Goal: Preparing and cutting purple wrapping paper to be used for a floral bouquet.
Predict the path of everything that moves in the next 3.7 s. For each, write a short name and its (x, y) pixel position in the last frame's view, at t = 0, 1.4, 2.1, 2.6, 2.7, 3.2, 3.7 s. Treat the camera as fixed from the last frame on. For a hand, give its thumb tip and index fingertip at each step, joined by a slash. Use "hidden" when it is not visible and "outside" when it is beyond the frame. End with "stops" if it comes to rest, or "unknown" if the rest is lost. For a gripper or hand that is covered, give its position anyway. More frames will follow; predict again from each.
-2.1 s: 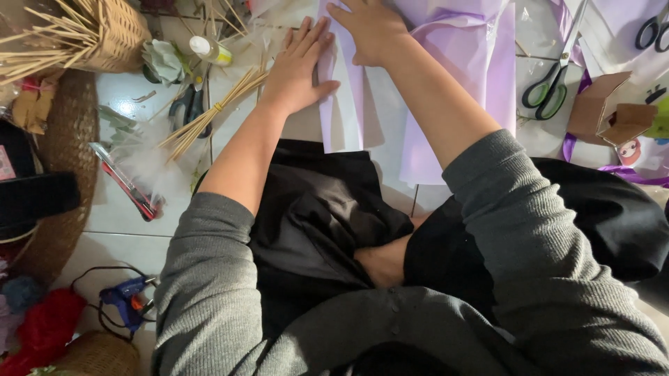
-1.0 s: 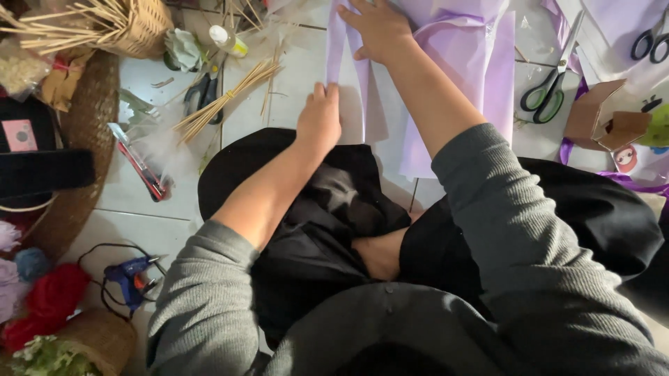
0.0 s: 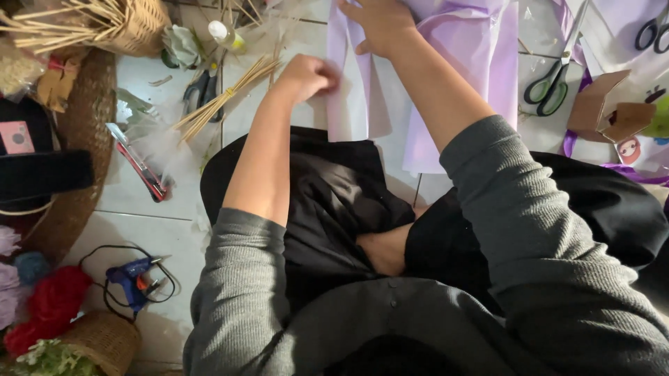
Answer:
left hand: (329, 83)/(336, 80) (366, 125)/(358, 139) (338, 54)/(352, 18) stops
right hand: (358, 52)/(342, 2) (355, 52)/outside (360, 53)/outside (361, 52)/outside (362, 52)/outside (361, 96)/(359, 37) (358, 165)/(371, 133)

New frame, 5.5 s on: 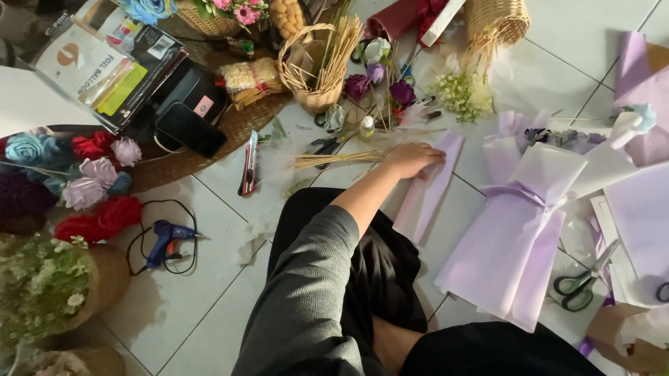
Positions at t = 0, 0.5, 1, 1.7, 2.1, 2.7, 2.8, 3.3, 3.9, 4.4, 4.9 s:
folded purple wrapping paper: (431, 186) (429, 184) (436, 178) (435, 179) (434, 179) (435, 180) (435, 180) (436, 179) (442, 189) (453, 179) (563, 225)
bouquet wrapped in purple paper: (523, 214) (523, 214) (523, 214) (523, 214) (523, 214) (523, 214) (523, 214) (523, 214) (523, 214) (523, 209) (575, 204)
left hand: (426, 185)/(445, 162) (427, 185)/(444, 162) (450, 152)/(445, 160) (425, 175)/(447, 155) (425, 174)/(445, 157) (425, 175)/(447, 157) (426, 175)/(448, 156) (431, 165)/(448, 157) (446, 176)/(437, 156) (455, 164)/(446, 160) (550, 233)/(560, 215)

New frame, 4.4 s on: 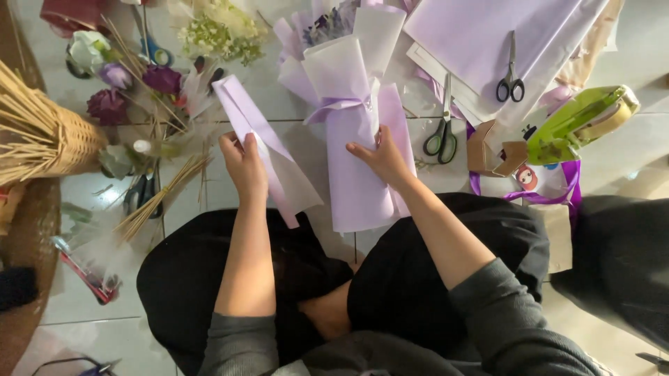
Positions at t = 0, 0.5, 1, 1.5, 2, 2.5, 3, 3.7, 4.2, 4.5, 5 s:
folded purple wrapping paper: (266, 149) (359, 147) (529, 169) (390, 165) (372, 163) (364, 161) (357, 161) (354, 163) (352, 165) stops
bouquet wrapped in purple paper: (353, 120) (353, 120) (371, 125) (369, 132) (360, 134) (356, 131) (352, 131) (350, 134) stops
left hand: (252, 136)/(244, 136) (355, 161)/(348, 141) (401, 160)/(391, 135) (358, 168)/(364, 139) (345, 180)/(357, 138) (337, 176)/(346, 144) (342, 181)/(349, 153) (347, 175)/(342, 147) (342, 188)/(337, 151) (342, 164)/(345, 138) (343, 160)/(342, 135)
right hand: (349, 148)/(372, 134) (370, 175)/(382, 144) (552, 134)/(556, 117) (404, 146)/(399, 129) (381, 142)/(378, 128) (361, 138)/(378, 109) (347, 154)/(350, 119) (339, 152)/(342, 125) (343, 154)/(339, 125) (341, 155)/(338, 125) (357, 146)/(343, 126)

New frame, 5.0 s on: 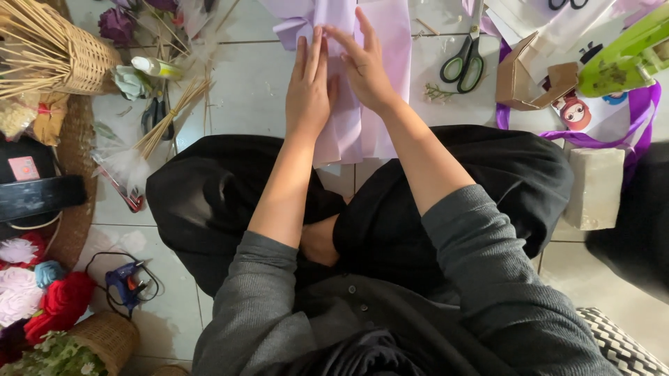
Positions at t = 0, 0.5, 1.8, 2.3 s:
right hand: (347, 55)/(328, 29) (344, 56)/(335, 36) outside (668, 52)/(648, 66)

